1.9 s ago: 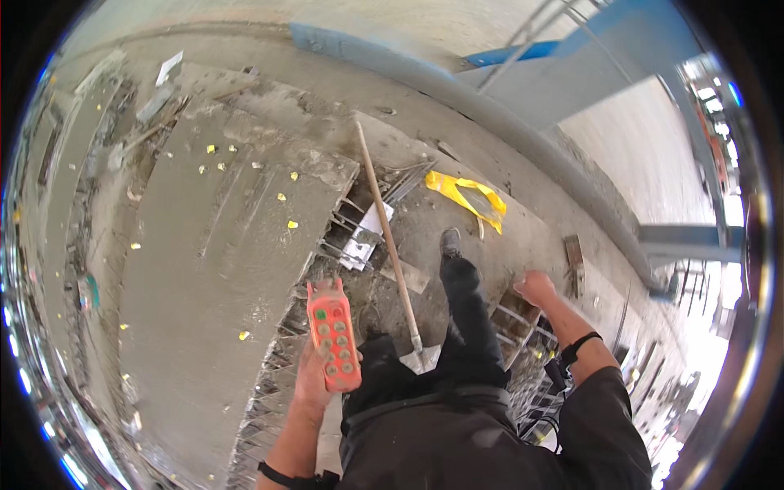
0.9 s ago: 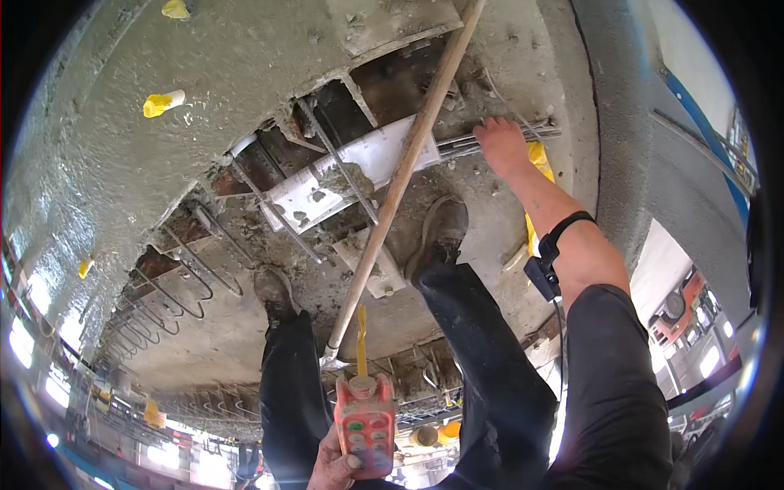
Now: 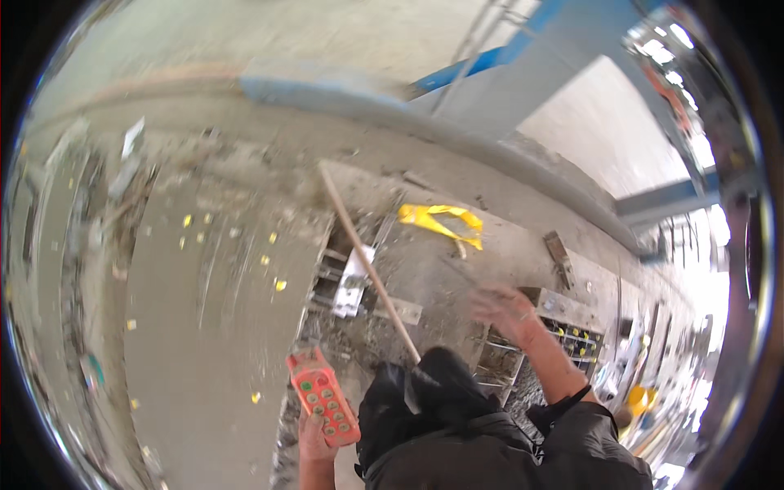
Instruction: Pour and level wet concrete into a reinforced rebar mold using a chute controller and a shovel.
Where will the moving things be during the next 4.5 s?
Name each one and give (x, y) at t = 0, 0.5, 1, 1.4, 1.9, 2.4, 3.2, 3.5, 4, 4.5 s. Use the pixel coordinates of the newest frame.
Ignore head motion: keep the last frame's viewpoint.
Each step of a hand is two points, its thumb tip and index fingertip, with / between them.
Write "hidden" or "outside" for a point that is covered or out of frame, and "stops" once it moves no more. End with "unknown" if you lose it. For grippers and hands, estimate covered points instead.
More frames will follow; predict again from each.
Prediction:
red remote control with yellow strap: (325, 397) (482, 415) (539, 410) (579, 387) (592, 405) (592, 421) (702, 324) hidden hidden hidden
short steel rebar rod: (478, 288) (529, 401) (628, 481) hidden hidden hidden hidden hidden hidden (690, 442)
left hand: (315, 411)/(326, 390) (563, 328)/(542, 315) (533, 424)/(530, 408) (578, 398)/(567, 388) (598, 412)/(589, 395) (603, 424)/(593, 409) (709, 330)/(698, 314) unknown
right hand: (497, 300)/(481, 286) (524, 415)/(516, 407) (621, 485)/(617, 484) unknown

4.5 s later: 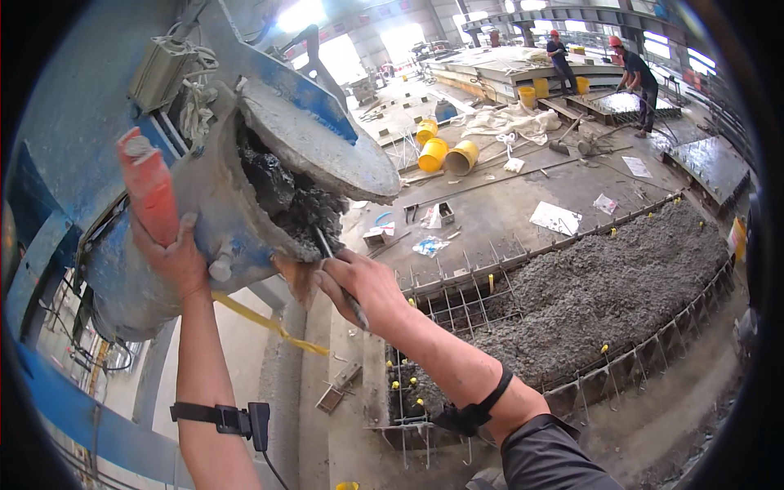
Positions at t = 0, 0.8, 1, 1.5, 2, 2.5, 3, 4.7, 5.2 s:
red remote control with yellow strap: (149, 187) (128, 192) (132, 188) (127, 194) (132, 190) (132, 190) (151, 183) (455, 488) outside
short steel rebar rod: (341, 277) (396, 258) (357, 239) (388, 258) (359, 259) (360, 251) (414, 275) (652, 417) (654, 432)
left hand: (192, 209)/(134, 207) (174, 210)/(124, 212) (179, 204)/(127, 208) (177, 210)/(123, 214) (181, 208)/(128, 210) (178, 208)/(127, 209) (187, 204)/(137, 201) (434, 489)/(443, 474) outside
right hand: (323, 276)/(336, 280) (385, 262)/(390, 271) (335, 229)/(336, 256) (373, 260)/(384, 265) (344, 266)/(356, 270) (348, 256)/(361, 256) (408, 284)/(418, 287) (643, 414)/(647, 418) (649, 426)/(651, 434)

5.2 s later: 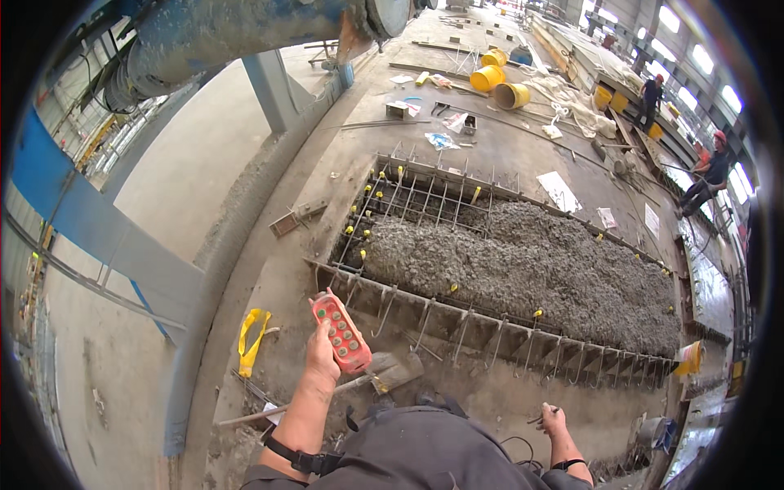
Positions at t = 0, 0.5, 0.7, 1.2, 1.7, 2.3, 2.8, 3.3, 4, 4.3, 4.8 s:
red remote control with yellow strap: (341, 333) (341, 334) (349, 331) (423, 323) (491, 328) (477, 381) (480, 399) (520, 383) (563, 356) (550, 361) (544, 366)
short steel rebar rod: (545, 415) (544, 438) (549, 433) (576, 390) (591, 368) (594, 360) (608, 386) (610, 361) (613, 348) stops
left hand: (326, 321)/(341, 317) (338, 328)/(347, 325) (349, 328)/(357, 325) (423, 324)/(425, 313) (496, 341)/(483, 316) (479, 392)/(462, 367) (493, 400)/(471, 378) (531, 383)/(511, 363) (570, 355)/(555, 341) (555, 358)/(542, 347) (550, 362)/(534, 353)
right hand: (544, 405)/(541, 415) (547, 423)/(545, 433) (552, 419)/(550, 427) (572, 385)/(572, 391) (584, 369)/(585, 375) (587, 362)/(589, 367) (601, 387)/(602, 392) (606, 361)/(607, 367) (609, 349)/(610, 354) stops

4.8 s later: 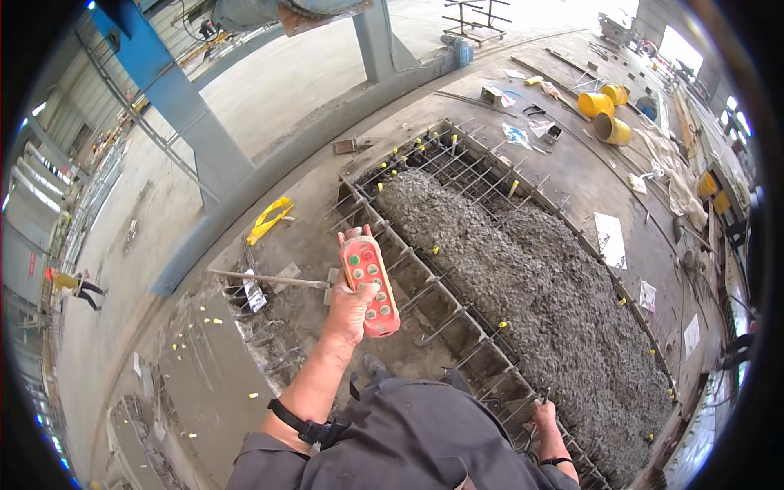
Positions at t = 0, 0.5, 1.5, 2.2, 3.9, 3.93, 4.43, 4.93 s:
red remote control with yellow strap: (370, 284) (363, 283) (357, 296) (367, 307) (389, 286) stops
left hand: (377, 285)/(368, 264) (372, 285)/(362, 265) (362, 282)/(361, 274) (369, 296)/(369, 292) (388, 302)/(389, 278) (389, 303)/(389, 278) (375, 303)/(383, 279) (380, 310)/(385, 274)

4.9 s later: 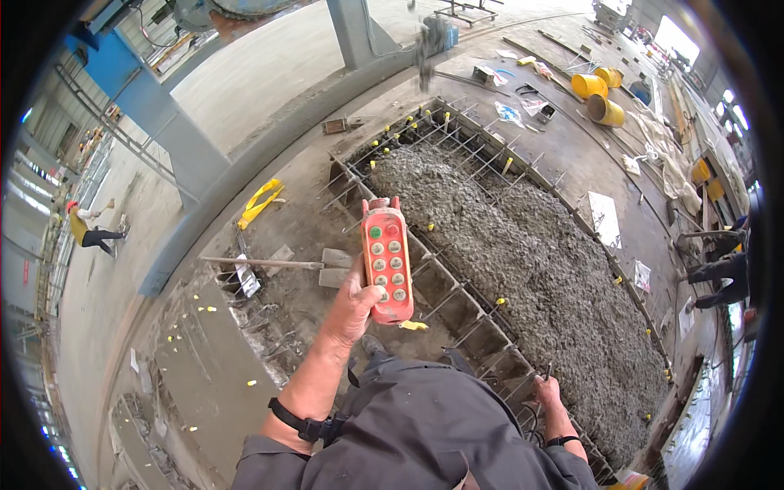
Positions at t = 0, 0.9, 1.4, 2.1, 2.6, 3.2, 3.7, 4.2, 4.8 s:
red remote control with yellow strap: (387, 263) (377, 262) (372, 266) (368, 261) (364, 261) (361, 264) (357, 263) (354, 269) (355, 270)
left hand: (382, 286)/(384, 249) (370, 266)/(375, 246) (367, 267)/(375, 253) (360, 263)/(369, 245) (356, 264)/(366, 246) (352, 266)/(363, 250) (345, 264)/(361, 252) (339, 269)/(361, 261) (341, 269)/(363, 261)
right hand: (537, 377)/(538, 387) (533, 375)/(534, 385) (530, 375)/(532, 385) (531, 376)/(532, 384) (530, 376)/(532, 384) (525, 382)/(526, 383) (525, 379)/(525, 381) (527, 391)/(527, 391) (527, 381)/(530, 381)

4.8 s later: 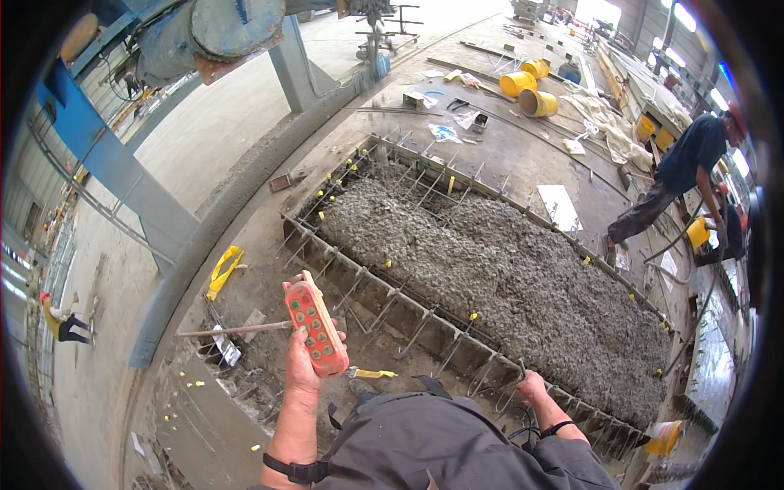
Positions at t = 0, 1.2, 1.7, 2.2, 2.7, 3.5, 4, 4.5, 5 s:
left hand: (302, 327)/(322, 316) (306, 326)/(324, 317) (309, 327)/(325, 318) (306, 328)/(324, 321) (309, 330)/(324, 323) (308, 332)/(325, 323) (304, 335)/(326, 328) (308, 343)/(327, 333) (313, 338)/(326, 330)
right hand: (518, 384)/(521, 383) (513, 397)/(517, 395) stops

